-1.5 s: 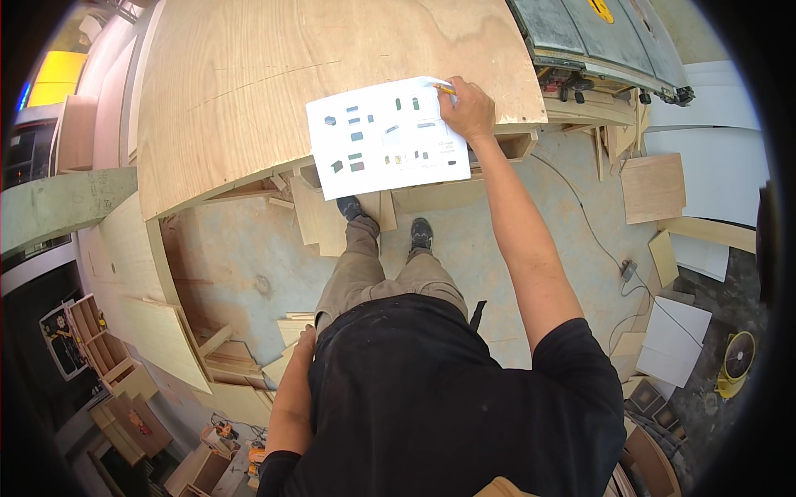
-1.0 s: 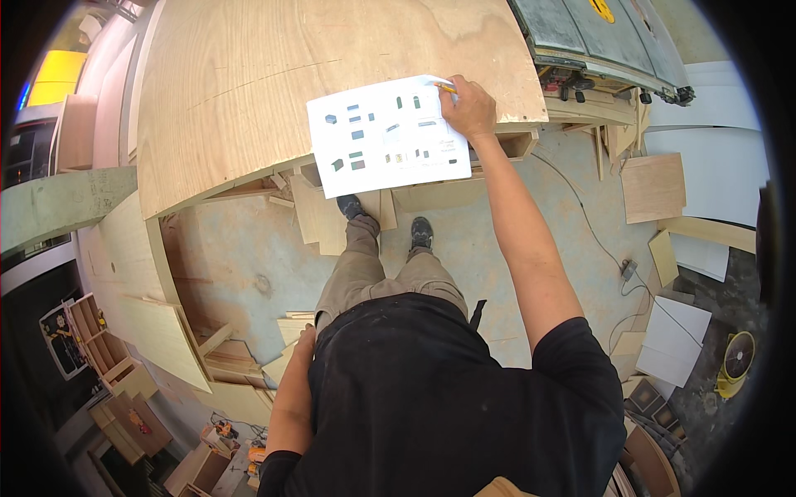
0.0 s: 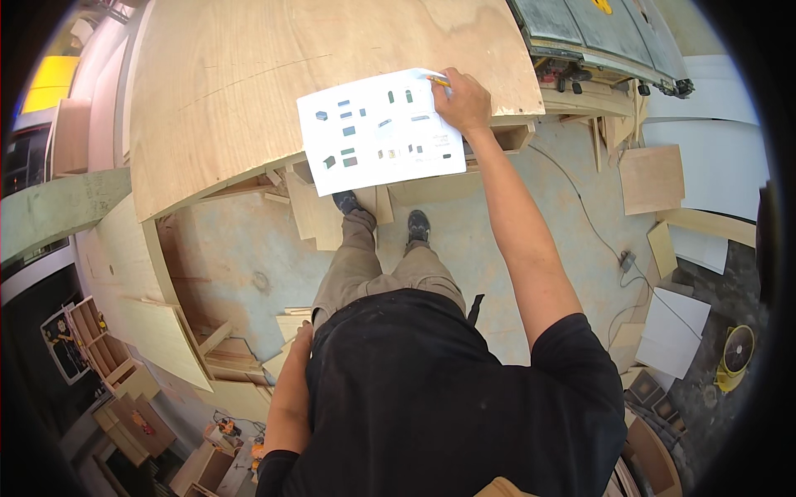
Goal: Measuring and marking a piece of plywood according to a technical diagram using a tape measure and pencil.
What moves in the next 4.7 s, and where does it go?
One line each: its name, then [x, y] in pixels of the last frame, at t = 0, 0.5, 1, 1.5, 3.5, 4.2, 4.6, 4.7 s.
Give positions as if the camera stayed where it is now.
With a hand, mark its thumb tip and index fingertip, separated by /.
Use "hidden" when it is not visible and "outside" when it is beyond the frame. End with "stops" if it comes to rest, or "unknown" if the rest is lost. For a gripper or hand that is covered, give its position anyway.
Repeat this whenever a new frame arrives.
yellow and black tape measure: hidden [255, 270] [217, 147] stops
left hand: [312, 324]/[307, 323] [265, 272]/[248, 262] [238, 137]/[209, 140] stops

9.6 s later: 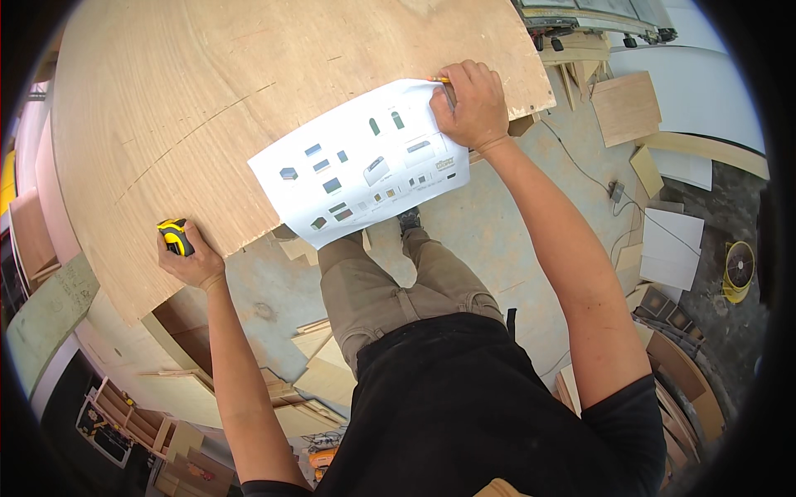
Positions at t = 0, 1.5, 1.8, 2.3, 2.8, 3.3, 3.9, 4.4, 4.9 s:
white printed diagram sheet: hidden [361, 162] [361, 164] [364, 170] [365, 174] [365, 175] [359, 188] [400, 194] [416, 183]
yellow pencil: hidden [442, 80] [441, 79] [439, 83] [424, 86] [427, 91] [447, 101] [478, 152] [467, 145]
yellow and black tape measure: hidden [176, 237] [176, 237] [175, 234] [175, 232] [177, 230] [178, 228] [329, 338] [334, 358]

